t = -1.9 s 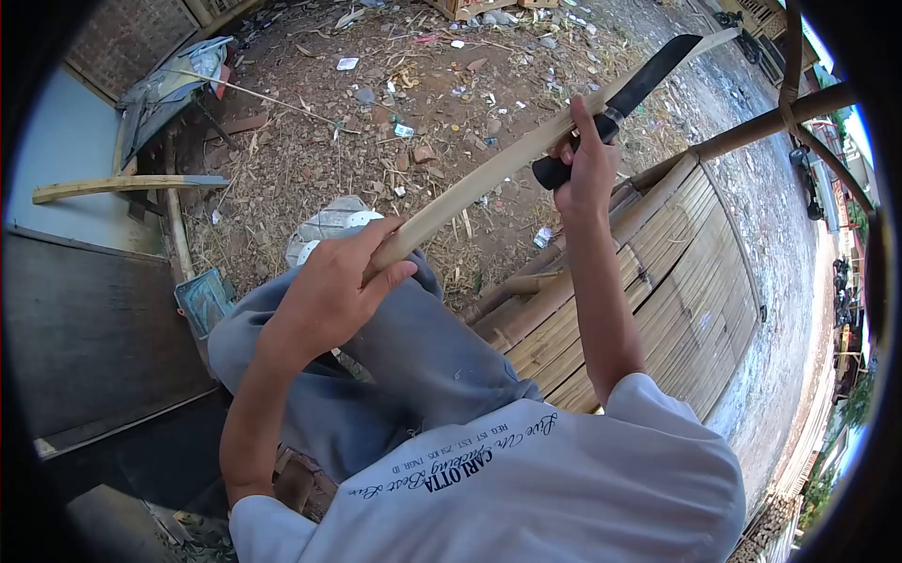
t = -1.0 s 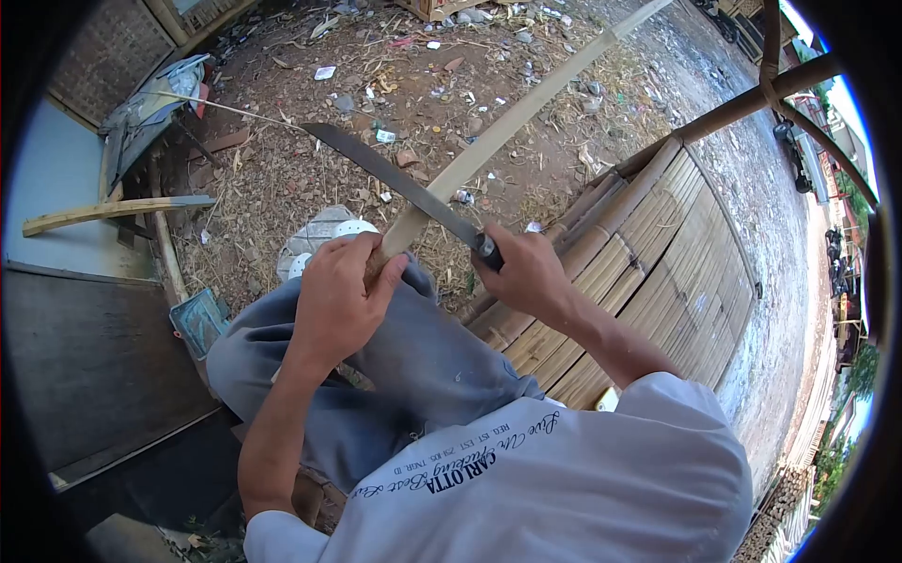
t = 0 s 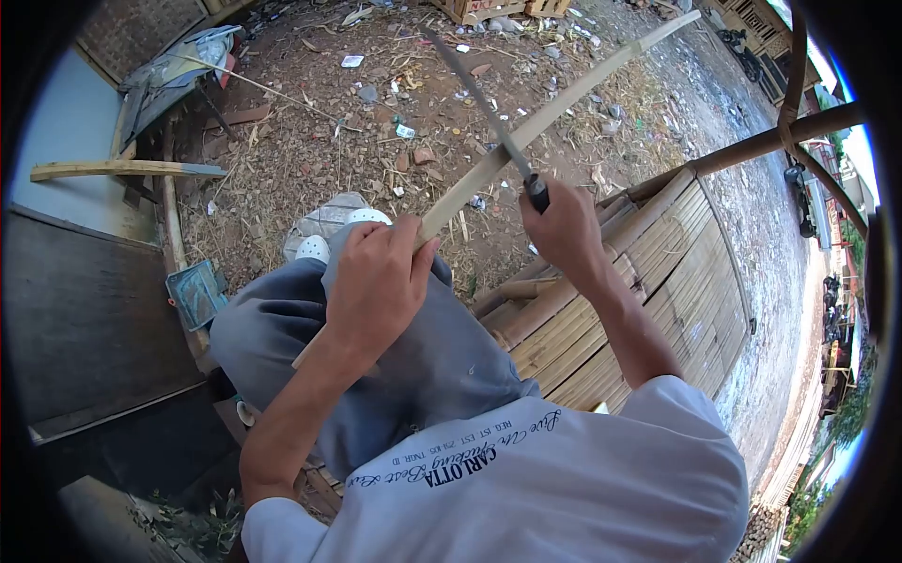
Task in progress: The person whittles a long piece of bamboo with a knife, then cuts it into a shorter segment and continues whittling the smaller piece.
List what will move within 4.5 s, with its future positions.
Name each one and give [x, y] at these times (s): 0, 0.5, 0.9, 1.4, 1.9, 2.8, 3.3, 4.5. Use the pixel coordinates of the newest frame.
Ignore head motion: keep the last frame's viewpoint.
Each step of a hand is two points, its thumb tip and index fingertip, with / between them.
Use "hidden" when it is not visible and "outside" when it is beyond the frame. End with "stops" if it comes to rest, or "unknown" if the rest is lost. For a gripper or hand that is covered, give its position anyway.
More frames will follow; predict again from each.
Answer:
long bamboo strip: [486, 169] [492, 164] [504, 161] [553, 75] [250, 49] [224, 132] [187, 132] [260, 75]
black-handled machete knife: [493, 124] [495, 114] [449, 138] [643, 106] [405, 113] [470, 230] [404, 250] [344, 205]
left hand: [432, 241]/[416, 233] [428, 249]/[415, 245] [426, 247]/[408, 242] [384, 240]/[370, 234] [267, 215]/[287, 212] [249, 147]/[278, 144] [122, 107]/[143, 87] [239, 128]/[256, 131]
right hand: [526, 191]/[535, 197] [545, 182]/[558, 188] [518, 186]/[529, 189] [630, 102]/[611, 119] [355, 202]/[356, 207] [452, 322]/[469, 326] [407, 305]/[421, 300] [337, 263]/[337, 254]

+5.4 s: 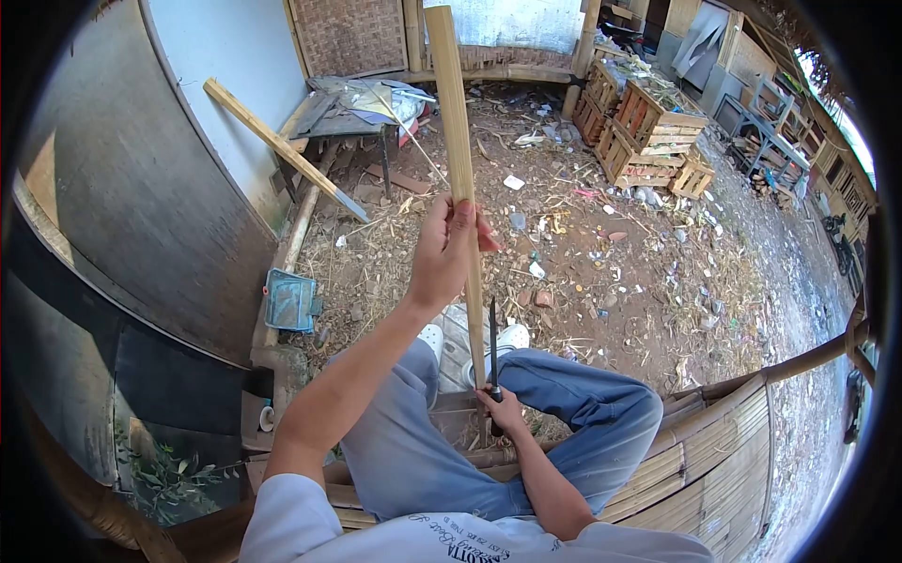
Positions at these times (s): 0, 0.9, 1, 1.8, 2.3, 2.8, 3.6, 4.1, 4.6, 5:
long bamboo strip: [464, 204] [479, 305] [484, 323] [474, 390] [465, 397] [455, 395] [457, 398] [460, 403] [450, 398] [450, 391]
black-handled machete knife: [493, 355] [495, 361] [503, 362] [494, 352] [445, 370] [446, 403] [444, 404] [464, 402] [446, 382] [449, 372]
left hand: [467, 198]/[478, 209] [487, 245]/[496, 244] [491, 289]/[495, 285] [474, 393]/[472, 378] [451, 407]/[443, 394] [432, 389]/[425, 386] [428, 391]/[418, 383] [443, 393]/[425, 383] [434, 379]/[424, 377] [438, 378]/[429, 370]
right hand: [477, 389]/[480, 388] [484, 390]/[485, 391] [491, 383]/[493, 389] [506, 427]/[503, 433] [467, 439]/[471, 445] [464, 424]/[463, 444] [461, 417]/[456, 436] [471, 421]/[463, 438] [471, 418]/[465, 438] [471, 413]/[469, 444]

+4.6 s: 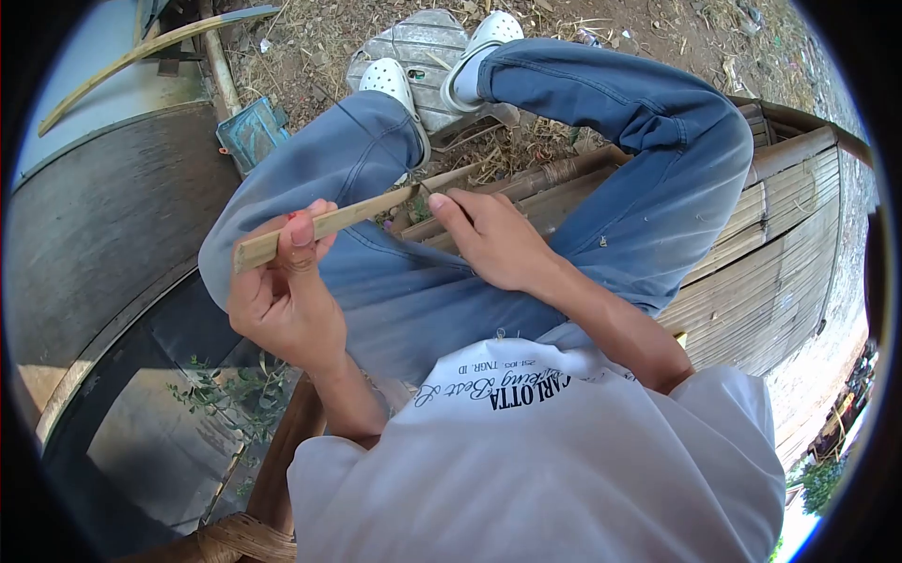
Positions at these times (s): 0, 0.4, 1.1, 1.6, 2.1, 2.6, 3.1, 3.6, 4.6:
long bamboo strip: [352, 214] [337, 208] [353, 229] [347, 213] [352, 206] [368, 210] [363, 213] [355, 216] [358, 231]
black-handled machete knife: [383, 149] [364, 142] [440, 166] [327, 157] [324, 154] [295, 178] [340, 152] [362, 138] [454, 182]
left hand: [291, 211]/[291, 206] [287, 215]/[289, 190] [308, 241]/[283, 228] [316, 222]/[282, 220] [310, 217]/[275, 220] [304, 227]/[275, 228] [316, 223]/[282, 227] [323, 229]/[287, 222] [298, 259]/[271, 247]
right hand: [444, 192]/[457, 216] [428, 199]/[455, 240] [469, 191]/[490, 220] [385, 245]/[424, 265] [389, 237]/[429, 259] [387, 249]/[422, 275] [399, 210]/[422, 247] [432, 212]/[458, 252] [475, 192]/[498, 223]

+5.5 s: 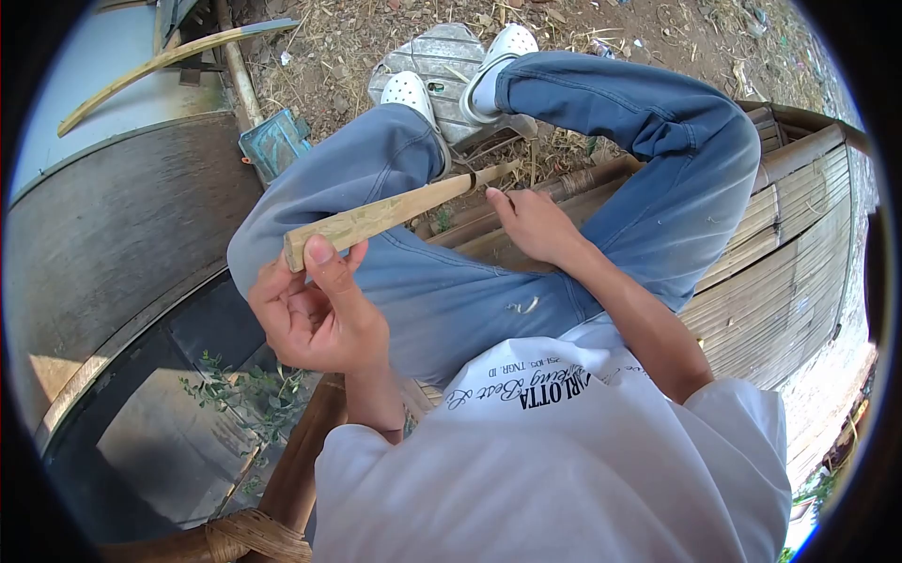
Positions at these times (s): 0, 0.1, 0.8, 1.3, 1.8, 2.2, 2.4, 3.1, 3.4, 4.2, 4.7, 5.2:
black-handled machete knife: [471, 172] [444, 172] [371, 166] [387, 145] [438, 144] [474, 176] [440, 152] [322, 186] [313, 177] [326, 179] [435, 162] [460, 149]
left hand: [317, 236]/[300, 245] [315, 233]/[301, 244] [339, 248]/[316, 253] [343, 243]/[313, 252] [329, 236]/[306, 250] [324, 236]/[305, 253] [324, 232]/[304, 245] [333, 231]/[311, 233] [329, 232]/[311, 232] [324, 229]/[302, 227] [302, 229]/[297, 236] [332, 227]/[309, 239]
right hand: [490, 187]/[508, 216] [466, 194]/[487, 228] [432, 216]/[452, 251] [440, 207]/[458, 242] [475, 186]/[488, 223] [495, 189]/[508, 218] [477, 192]/[497, 226] [400, 268]/[448, 289] [404, 266]/[453, 288] [413, 255]/[451, 279] [460, 193]/[486, 222] [492, 171]/[509, 205]

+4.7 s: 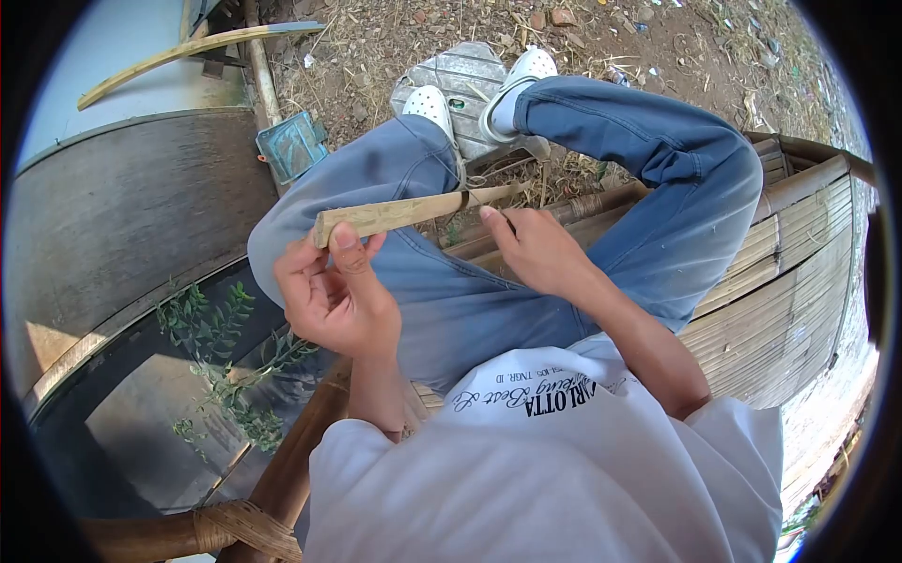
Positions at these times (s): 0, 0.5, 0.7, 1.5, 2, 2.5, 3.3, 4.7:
long bamboo strip: [409, 211] [426, 213] [419, 210] [424, 218] [418, 216] [425, 223] [425, 220] [218, 313]
black-handled machete knife: [458, 176] [480, 165] [353, 157] [391, 180] [394, 163] [352, 174] [499, 193] [408, 125]
left hand: [337, 224]/[328, 231] [366, 225]/[342, 234] [371, 224]/[347, 227] [370, 228]/[352, 226] [367, 229]/[346, 225] [378, 234]/[358, 231] [350, 223]/[335, 233] unknown
right hand: [481, 206]/[501, 236] [509, 189]/[522, 223] [433, 236]/[455, 272] [467, 244]/[487, 273] [462, 235]/[481, 276] [448, 256]/[474, 293] [510, 199]/[528, 225] [430, 224]/[440, 195]

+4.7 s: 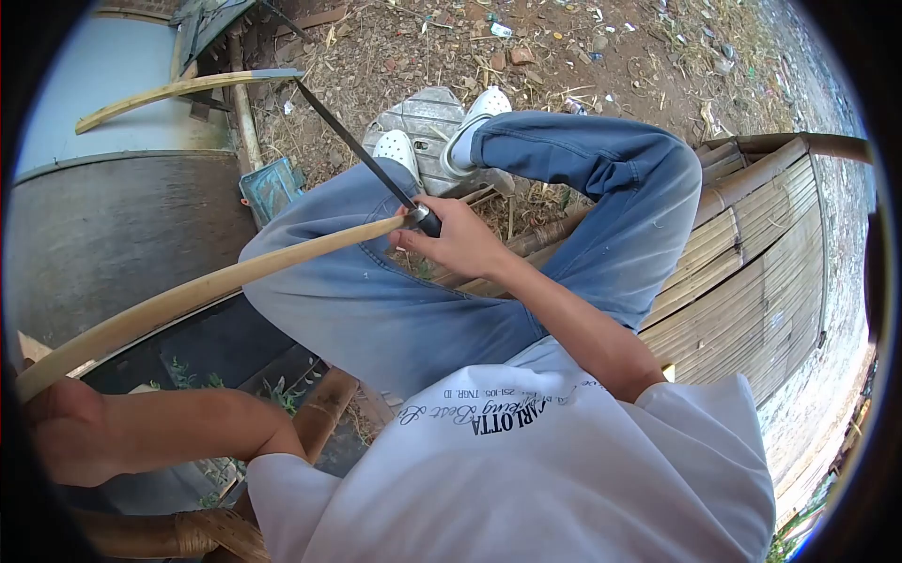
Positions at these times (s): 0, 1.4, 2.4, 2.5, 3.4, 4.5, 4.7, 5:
long bamboo strip: [218, 284] [247, 296] [225, 275] [227, 278] [259, 252] [232, 219] [240, 217] [247, 226]
black-handled machete knife: [369, 160] [399, 161] [407, 153] [405, 151] [423, 197] [392, 172] [304, 191] [417, 200]
right hand: [389, 242]/[398, 219] [414, 240]/[441, 246] [443, 213]/[464, 242] [445, 211]/[467, 245] [437, 217]/[454, 232] [415, 203]/[429, 230] [334, 228]/[361, 256] [420, 205]/[434, 229]

